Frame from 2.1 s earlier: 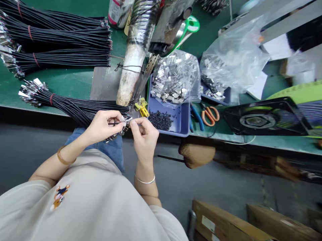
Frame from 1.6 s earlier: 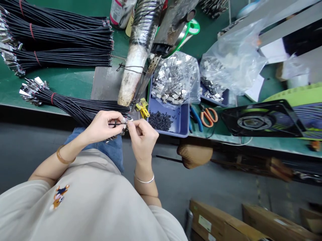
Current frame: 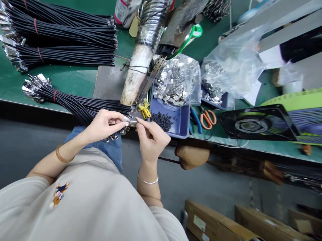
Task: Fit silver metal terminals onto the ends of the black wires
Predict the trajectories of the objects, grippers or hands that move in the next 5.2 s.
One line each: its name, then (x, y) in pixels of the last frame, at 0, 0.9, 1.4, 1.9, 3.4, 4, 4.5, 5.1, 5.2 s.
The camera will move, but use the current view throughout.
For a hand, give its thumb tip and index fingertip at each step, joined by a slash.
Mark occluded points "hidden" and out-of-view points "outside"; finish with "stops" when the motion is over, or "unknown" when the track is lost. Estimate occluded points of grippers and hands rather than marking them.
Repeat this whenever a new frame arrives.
bundle of black wires: (76, 104) (76, 104) (76, 104) (76, 104) (39, 114) hidden hidden (67, 158) (54, 161)
yellow clip tool: (144, 110) (144, 110) (144, 110) (144, 110) (144, 106) (146, 114) (136, 112) (139, 112) (139, 112)
single black wire: (115, 121) (120, 116) (121, 117) (117, 128) (60, 147) hidden hidden (51, 132) (39, 121)
silver metal terminal: (132, 123) (133, 114) (134, 116) (135, 132) hidden hidden hidden hidden hidden
left hand: (127, 124)/(128, 127) (132, 115)/(131, 119) (131, 117)/(130, 122) (129, 129)/(128, 136) (47, 111)/(50, 107) unknown
right hand: (138, 124)/(135, 120) (138, 115)/(137, 120) (137, 119)/(138, 124) (151, 120)/(152, 123) (143, 109)/(148, 111) (139, 120)/(149, 129) (137, 118)/(144, 121) (86, 148)/(89, 138) (90, 154)/(92, 153)

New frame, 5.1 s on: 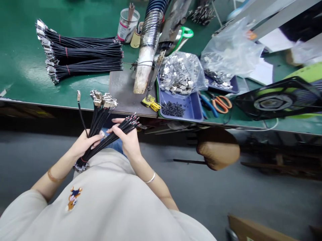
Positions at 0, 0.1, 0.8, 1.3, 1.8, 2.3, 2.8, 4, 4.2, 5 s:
bundle of black wires: (98, 136) (89, 137) (74, 97) (97, 92) (97, 89) stops
single black wire: (82, 119) (74, 110) hidden hidden hidden hidden hidden hidden hidden hidden
left hand: (107, 136)/(98, 141) (100, 132)/(93, 137) (82, 61)/(73, 62) (111, 80)/(107, 71) (116, 110)/(118, 98) (111, 87)/(108, 84) (93, 70)/(90, 73) (123, 98)/(123, 93) (123, 99)/(123, 94) (125, 94)/(126, 96)
right hand: (112, 126)/(112, 123) (116, 130)/(116, 134) (122, 146)/(117, 149) (135, 108)/(131, 107) (156, 119)/(154, 110) (165, 106)/(163, 108) (168, 104)/(165, 107) (179, 74)/(177, 77) (176, 79)/(177, 82) (181, 95)/(183, 98)

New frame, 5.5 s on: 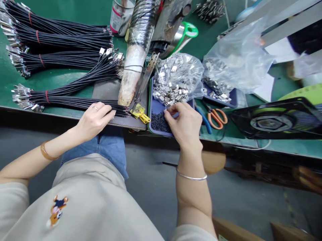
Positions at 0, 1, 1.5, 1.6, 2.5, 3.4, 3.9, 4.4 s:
silver metal terminal: hidden (132, 122) (131, 127) (131, 129) (131, 119) (132, 118) (131, 115) (133, 119)
left hand: (111, 115)/(112, 116) (135, 125)/(124, 134) (129, 129)/(127, 133) (129, 131)/(128, 133) (128, 122)/(127, 124) (129, 116)/(130, 119) (129, 116)/(131, 119) (127, 120)/(131, 124)
right hand: (165, 112)/(168, 115) (133, 125)/(131, 125) (132, 127)/(130, 129) (132, 129)/(130, 130) (139, 126)/(139, 126) (136, 123)/(136, 126) (135, 121)/(134, 127) (136, 122)/(136, 123)

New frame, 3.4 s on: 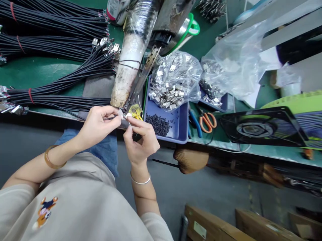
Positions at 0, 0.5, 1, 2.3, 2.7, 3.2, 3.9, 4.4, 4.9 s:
left hand: (121, 118)/(122, 122) (121, 118)/(123, 122) (119, 123)/(122, 127) (120, 121)/(122, 124) (121, 119)/(124, 120) (120, 123)/(120, 124) (120, 121)/(121, 120) (119, 122)/(121, 122) (115, 130)/(116, 134)
right hand: (128, 126)/(127, 130) (127, 125)/(125, 131) (128, 125)/(128, 127) (130, 124)/(129, 129) (129, 121)/(127, 126) (128, 126)/(127, 130) (126, 122)/(125, 126) (126, 126)/(126, 129) (121, 130)/(121, 135)

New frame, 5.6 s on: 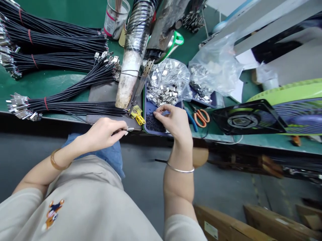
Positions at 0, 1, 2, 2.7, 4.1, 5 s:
silver metal terminal: (130, 129) (128, 125) (128, 128) (130, 122) (125, 141) (127, 131)
left hand: (124, 132)/(123, 136) (122, 128)/(119, 129) (126, 131)/(122, 134) (126, 121)/(125, 127) (121, 141)/(123, 144) (112, 124)/(113, 127)
right hand: (154, 113)/(156, 115) (131, 127)/(130, 127) (132, 126)/(131, 124) (133, 127)/(134, 129) (179, 136)/(185, 132) (163, 107)/(161, 109)

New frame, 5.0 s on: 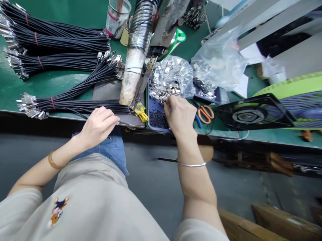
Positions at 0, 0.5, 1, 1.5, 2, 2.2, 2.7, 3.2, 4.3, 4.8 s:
single black wire: (82, 116) (88, 118) (91, 117) stops
silver metal terminal: (131, 127) (132, 120) (133, 121) (132, 119) (134, 119) stops
left hand: (116, 121)/(117, 124) (129, 125)/(130, 125) (133, 124)/(131, 128) (129, 123)/(128, 124) (129, 124)/(128, 127) (129, 121)/(128, 125) (130, 115)/(129, 120) (131, 114)/(132, 117) (131, 115)/(132, 117) (130, 117)/(131, 119)
right hand: (167, 104)/(165, 106) (168, 114)/(174, 121) (135, 123)/(133, 126) (138, 124)/(136, 122) (139, 122)/(140, 122) (138, 126)/(139, 126) (138, 121)/(137, 124) (138, 119)/(136, 122) (137, 118)/(136, 122) (136, 121)/(135, 124)

